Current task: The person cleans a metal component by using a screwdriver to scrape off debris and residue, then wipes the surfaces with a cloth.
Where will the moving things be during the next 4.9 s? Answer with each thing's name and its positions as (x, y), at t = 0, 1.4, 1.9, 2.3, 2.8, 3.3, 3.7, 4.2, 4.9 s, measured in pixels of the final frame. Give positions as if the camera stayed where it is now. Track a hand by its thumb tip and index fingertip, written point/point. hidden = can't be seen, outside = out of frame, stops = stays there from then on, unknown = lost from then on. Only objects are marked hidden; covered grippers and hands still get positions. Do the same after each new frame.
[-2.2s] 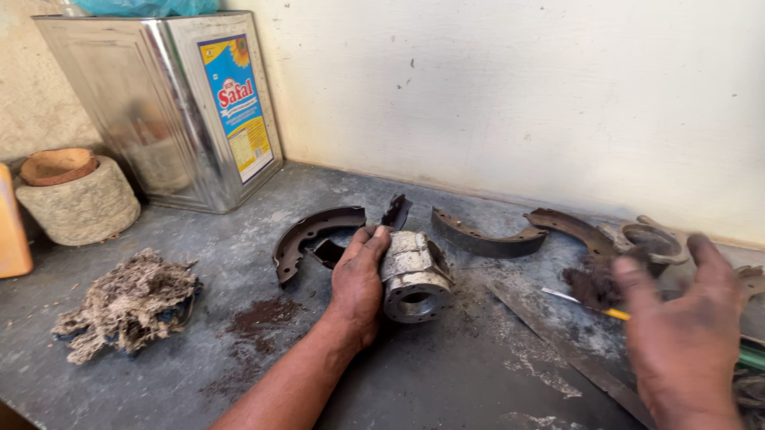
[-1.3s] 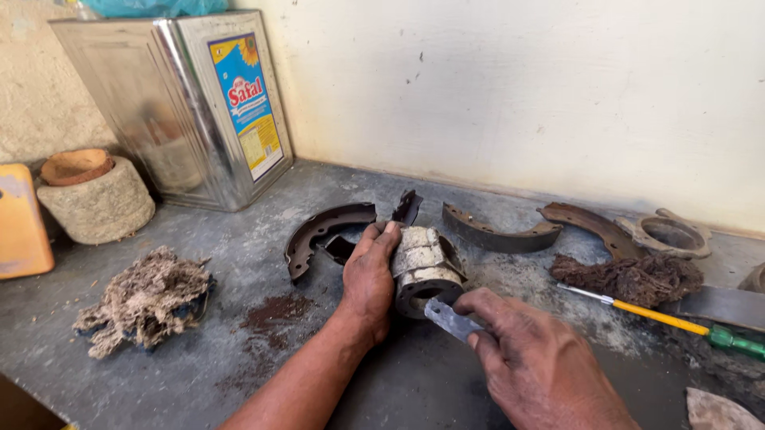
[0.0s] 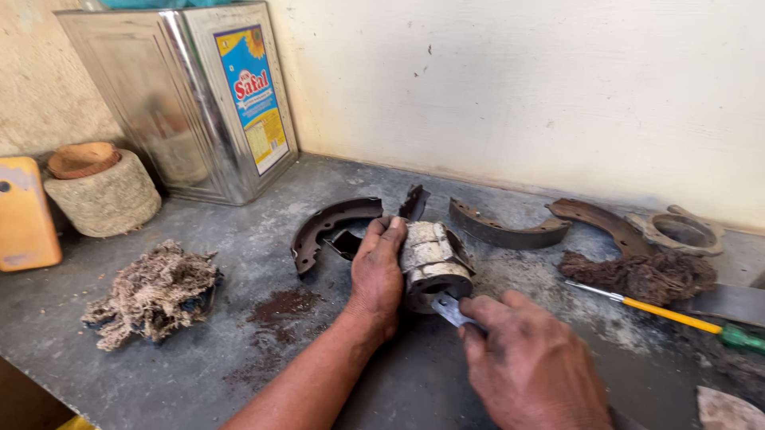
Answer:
flat metal scraper blade: (455, 314) (482, 304) (484, 299) (479, 309) (494, 315) (468, 315) (474, 312) (483, 308) (471, 312)
left hand: (395, 222)/(409, 220) (408, 223)/(413, 228) (404, 221)/(422, 231) (404, 222)/(426, 231) (405, 218)/(422, 232) (402, 220)/(421, 230) (407, 223)/(418, 222) (456, 264)/(425, 230) (439, 266)/(416, 227)
right hand: (467, 334)/(467, 321) (494, 324)/(492, 301) (492, 313)/(491, 297) (462, 311)/(471, 297) (482, 330)/(495, 303) (473, 329)/(480, 327) (500, 327)/(501, 320) (487, 314)/(485, 290) (483, 335)/(476, 307)

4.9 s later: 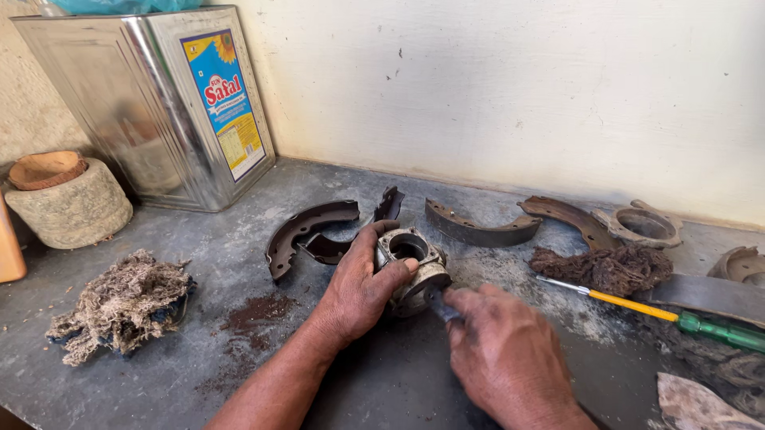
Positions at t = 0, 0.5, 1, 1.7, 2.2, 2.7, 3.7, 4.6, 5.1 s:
cylindrical metal housing: (412, 269) (411, 271) (410, 272) (408, 272) (407, 273) (407, 275) (406, 272) (404, 277) (394, 308)
flat metal scraper blade: (445, 309) (447, 315) (443, 316) (437, 306) (434, 311) (438, 315) (439, 315) (471, 289) (489, 302)
left hand: (411, 264)/(390, 226) (410, 270)/(374, 225) (409, 312)/(372, 232) (409, 329)/(368, 228) (410, 329)/(370, 223) (410, 330)/(367, 227) (413, 328)/(369, 228) (411, 330)/(362, 233) (354, 285)/(372, 273)
right hand: (456, 331)/(451, 303) (457, 333)/(451, 304) (452, 331)/(443, 299) (452, 328)/(450, 302) (445, 333)/(442, 312) (450, 335)/(445, 307) (456, 325)/(447, 315) (477, 300)/(475, 286) (479, 321)/(493, 279)

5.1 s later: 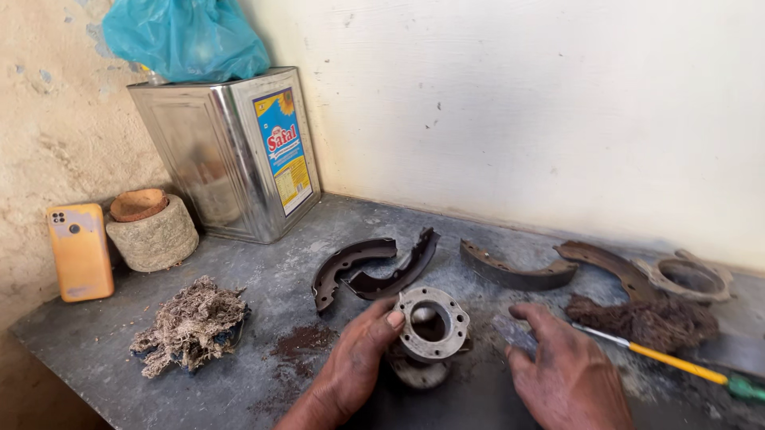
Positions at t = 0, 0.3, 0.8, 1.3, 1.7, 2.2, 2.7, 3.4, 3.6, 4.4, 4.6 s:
cylindrical metal housing: (429, 334) (433, 339) (427, 339) (416, 331) (408, 324) (399, 326) (395, 326) (397, 327) (412, 326) (403, 328) (401, 327)
flat metal scraper blade: (518, 336) (540, 358) (523, 353) (483, 329) (462, 308) (415, 309) (406, 309) (411, 311) (443, 341) (414, 309) (412, 309)
left hand: (395, 312)/(410, 302) (438, 357)/(409, 306) (444, 376)/(426, 305) (423, 367)/(424, 303) (415, 362)/(416, 299) (415, 361)/(410, 297) (411, 359)/(408, 291) (414, 360)/(407, 286) (421, 363)/(411, 293) (422, 365)/(417, 298) (420, 360)/(409, 289)
right hand: (508, 353)/(522, 314) (533, 371)/(534, 339) (530, 373)/(528, 346) (499, 342)/(496, 325) (470, 322)/(473, 311) (430, 318)/(439, 319) (418, 317)/(420, 300) (425, 316)/(427, 298) (464, 358)/(456, 340) (417, 309)/(421, 312) (425, 314)/(429, 303)

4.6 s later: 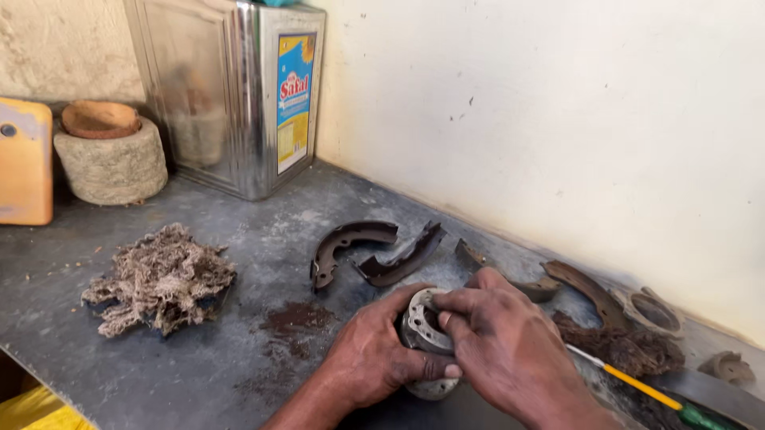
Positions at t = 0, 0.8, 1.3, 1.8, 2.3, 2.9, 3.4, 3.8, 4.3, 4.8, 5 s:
cylindrical metal housing: (426, 332) (438, 332) (442, 332) (428, 331) (427, 330) (441, 331) (461, 337) (484, 336) (480, 335) (471, 320) (474, 323)
flat metal scraper blade: (430, 312) (478, 328) (495, 335) (651, 360) (642, 366) (521, 340) (580, 355) (580, 358) outside stops
dark brown rag: (628, 351) (628, 351) (628, 351) (628, 351) (628, 351) (628, 351) (628, 351) (628, 351) (633, 357) (491, 341) (489, 354)
left hand: (457, 378)/(431, 289) (460, 377)/(431, 290) (458, 374)/(436, 290) (455, 377)/(429, 288) (456, 374)/(443, 293) (460, 374)/(430, 291) (471, 387)/(449, 295) (480, 394)/(484, 293) (486, 386)/(469, 284) (468, 387)/(466, 290) (465, 387)/(470, 295)
right hand: (450, 321)/(447, 308) (479, 362)/(464, 347) (483, 366)/(468, 340) (460, 351)/(449, 342) (442, 343)/(430, 329) (519, 358)/(513, 348) (523, 365)/(530, 338) (509, 375)/(509, 347) (659, 369)/(665, 348) (471, 344)/(480, 331) (474, 361)/(483, 336)

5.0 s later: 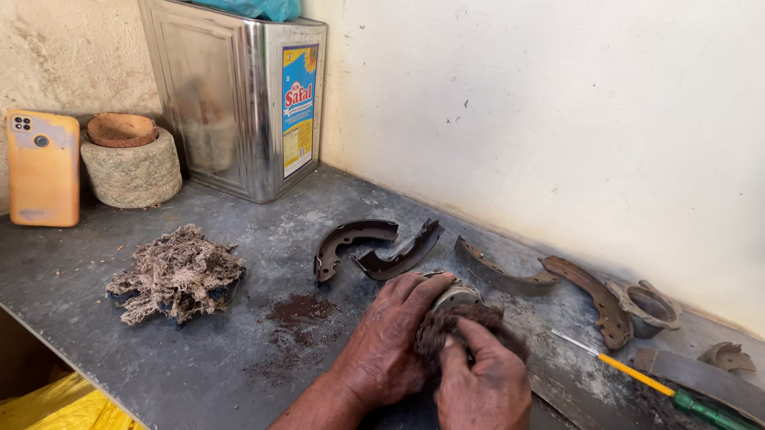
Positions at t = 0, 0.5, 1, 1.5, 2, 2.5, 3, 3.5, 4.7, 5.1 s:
cylindrical metal housing: (452, 300) (440, 309) (447, 299) (440, 319) (472, 310) (436, 302) (432, 308) (420, 306) (437, 318) (440, 313)
flat metal scraper blade: (562, 401) (562, 401) (562, 401) (562, 401) (562, 401) (562, 401) (562, 401) (562, 401) (537, 336) (492, 302)
dark brown rag: (466, 328) (508, 305) (437, 322) (447, 340) (495, 341) (442, 339) (440, 358) (460, 320) (608, 349) (608, 349)
left hand: (444, 357)/(447, 275) (444, 360)/(438, 264) (437, 353)/(446, 271) (433, 362)/(443, 276) (460, 359)/(429, 245) (417, 278)/(403, 285) (411, 275)/(401, 285) (408, 279)/(401, 293) (424, 278)/(407, 283) (432, 289)/(417, 262)
right hand: (454, 335)/(463, 315) (535, 344)/(517, 325) (454, 315)/(448, 302) (469, 354)/(436, 328) (486, 315)/(491, 312) (461, 316)/(450, 318) (483, 367)/(460, 340) (466, 340)/(464, 293) (543, 354)/(542, 334) (496, 322)/(497, 304)

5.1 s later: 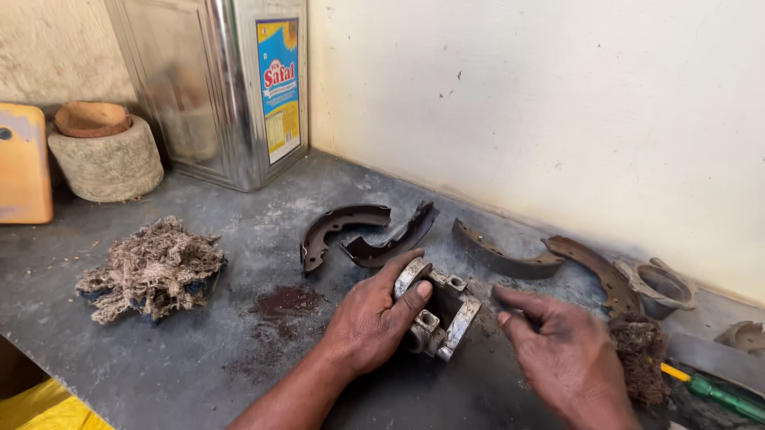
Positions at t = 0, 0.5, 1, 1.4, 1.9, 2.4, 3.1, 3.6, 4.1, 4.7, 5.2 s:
flat metal scraper blade: (493, 300) (501, 320) (482, 331) (473, 344) (470, 335) (465, 338) (471, 334) (475, 341) stops
right hand: (502, 318)/(503, 297) (505, 327)/(504, 297) (497, 346)/(488, 323) (494, 364)/(482, 327) (497, 356)/(483, 321) (496, 374)/(477, 339) (486, 361)/(483, 324) (491, 361)/(480, 326) (491, 362)/(480, 330) (480, 359)/(477, 322) (492, 364)/(480, 331)

